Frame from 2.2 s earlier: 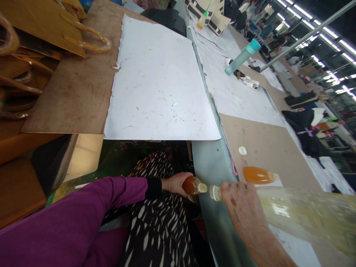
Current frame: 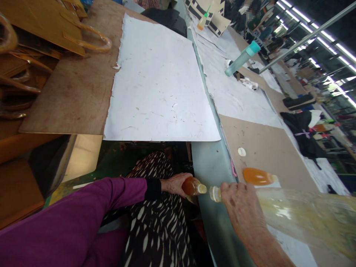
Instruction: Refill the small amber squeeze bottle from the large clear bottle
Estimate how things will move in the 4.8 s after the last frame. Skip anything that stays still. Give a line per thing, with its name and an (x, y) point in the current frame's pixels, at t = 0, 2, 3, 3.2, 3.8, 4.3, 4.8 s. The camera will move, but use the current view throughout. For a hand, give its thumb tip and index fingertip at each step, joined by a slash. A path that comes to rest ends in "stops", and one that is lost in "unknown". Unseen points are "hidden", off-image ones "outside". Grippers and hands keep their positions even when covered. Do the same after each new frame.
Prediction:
large clear plastic bottle: (293, 213) (304, 219) (307, 221) (308, 222) (292, 216) stops
left hand: (187, 201)/(193, 182) (194, 199)/(196, 181) (188, 197)/(193, 179) (190, 198)/(194, 180) (186, 201)/(193, 181) stops
right hand: (234, 195)/(228, 189) (221, 204)/(224, 185) (224, 205)/(225, 185) (227, 204)/(225, 184) (231, 194)/(227, 189) stops

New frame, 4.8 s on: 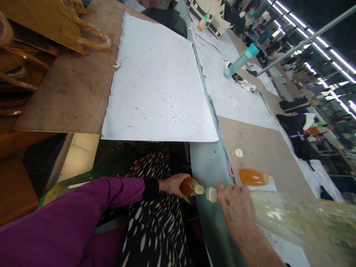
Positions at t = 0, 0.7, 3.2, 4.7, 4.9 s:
large clear plastic bottle: (289, 215) (288, 216) (315, 235) (280, 218) (281, 218)
right hand: (229, 195)/(223, 192) (228, 195)/(224, 193) (216, 197)/(212, 190) (228, 196)/(222, 194) (229, 197)/(222, 194)

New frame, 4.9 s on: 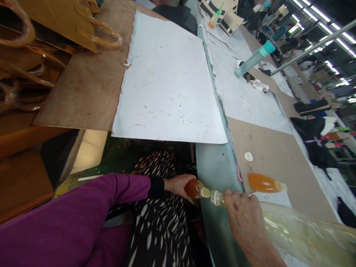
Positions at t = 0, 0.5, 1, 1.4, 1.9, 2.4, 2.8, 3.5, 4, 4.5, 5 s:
large clear plastic bottle: (296, 231) (297, 231) (298, 231) (307, 238) (293, 231) (292, 231) (285, 229) (286, 229) (304, 239) (293, 230) (284, 229)
right hand: (237, 202)/(230, 199) (237, 203)/(230, 198) (238, 205)/(229, 197) (236, 207)/(229, 192) (229, 209)/(228, 190) (224, 206)/(228, 191) (224, 206)/(227, 191) (225, 207)/(228, 191) (232, 202)/(226, 194) (235, 201)/(227, 194) (236, 201)/(228, 194)

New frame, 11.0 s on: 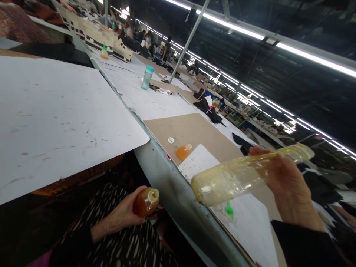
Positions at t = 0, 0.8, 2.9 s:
small amber squeeze bottle: (146, 202) (143, 207) (141, 209)
large clear plastic bottle: (248, 176) (286, 186) (311, 250)
left hand: (145, 220)/(152, 191) (141, 223)/(146, 192) (140, 222)/(142, 193)
right hand: (274, 152)/(268, 152) (278, 175)/(283, 167) (271, 233)/(292, 220)

